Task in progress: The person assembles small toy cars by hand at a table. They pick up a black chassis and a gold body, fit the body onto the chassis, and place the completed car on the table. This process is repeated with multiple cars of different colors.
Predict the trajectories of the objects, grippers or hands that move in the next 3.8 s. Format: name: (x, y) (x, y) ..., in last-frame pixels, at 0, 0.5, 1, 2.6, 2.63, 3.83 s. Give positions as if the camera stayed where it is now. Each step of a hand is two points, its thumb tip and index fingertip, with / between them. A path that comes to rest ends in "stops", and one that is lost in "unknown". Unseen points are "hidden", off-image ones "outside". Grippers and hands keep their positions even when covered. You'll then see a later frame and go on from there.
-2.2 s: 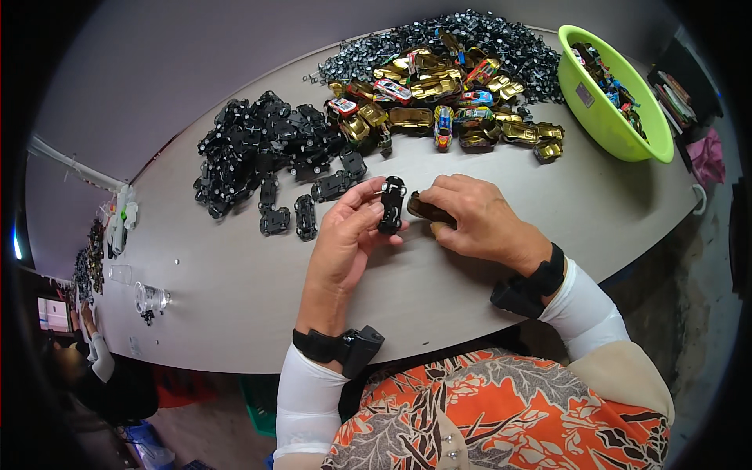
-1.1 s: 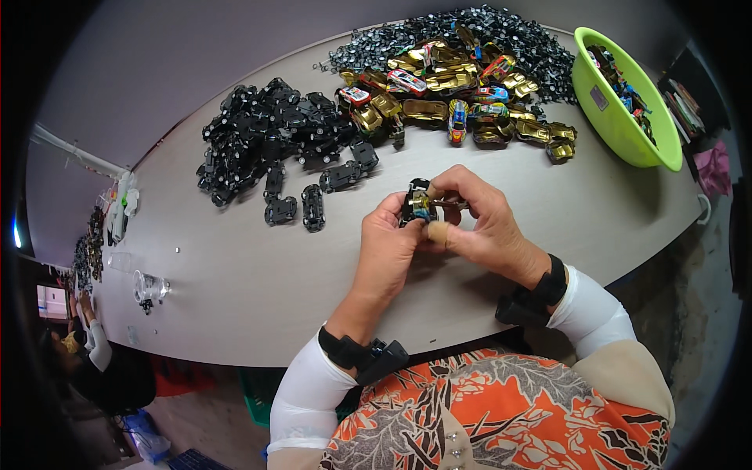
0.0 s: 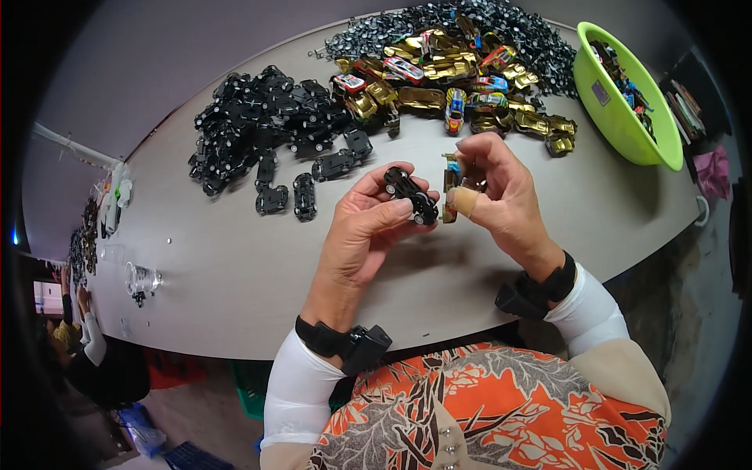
black toy car chassis: (411, 196) (419, 205) (425, 214) (417, 224) (417, 222) (423, 232)
gold car body with blue markings: (452, 186) (435, 192) (435, 208) (410, 223) (409, 221) (420, 225)
left hand: (411, 204)/(409, 168) (419, 213)/(420, 176) (423, 219)/(421, 180) (426, 232)/(429, 223) (424, 231)/(429, 220) (431, 236)/(437, 223)
right hand: (449, 195)/(458, 152) (436, 213)/(437, 177) (439, 221)/(430, 195) (440, 224)/(442, 219) (440, 221)/(441, 215) (449, 234)/(452, 228)

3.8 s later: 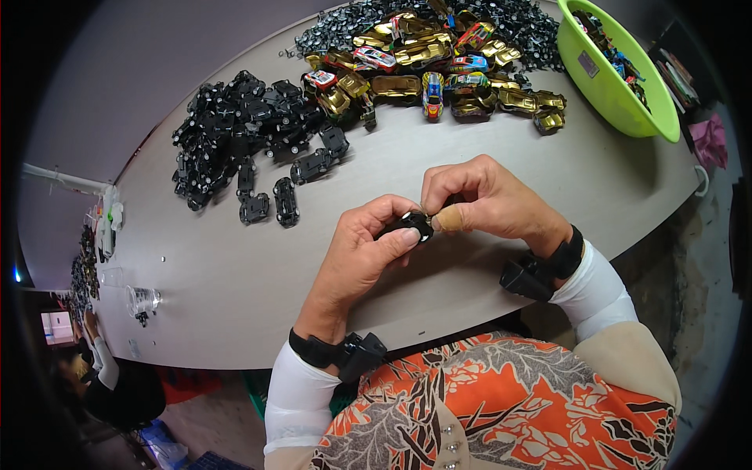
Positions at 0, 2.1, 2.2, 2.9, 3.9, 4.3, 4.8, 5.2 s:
black toy car chassis: (286, 202) (296, 195) (298, 196) (371, 191) (352, 190) (381, 193) (365, 195) (377, 199)
blue, yellow and red car body: (432, 95) (433, 160) (431, 159) (387, 191) (375, 174) (396, 177) (401, 167) (391, 185)
left hand: (417, 232)/(423, 217) (295, 206)/(288, 180) (298, 206)/(290, 179) (376, 201)/(374, 168) (373, 197)/(359, 169) (398, 208)/(389, 171) (359, 184)/(375, 173) (369, 196)/(376, 168)
right hand: (436, 228)/(439, 222) (441, 170)/(433, 152) (440, 168)/(433, 149) (405, 207)/(399, 181) (418, 168)/(424, 160) (402, 172)/(413, 165) (406, 182)/(408, 159) (399, 195)/(399, 171)

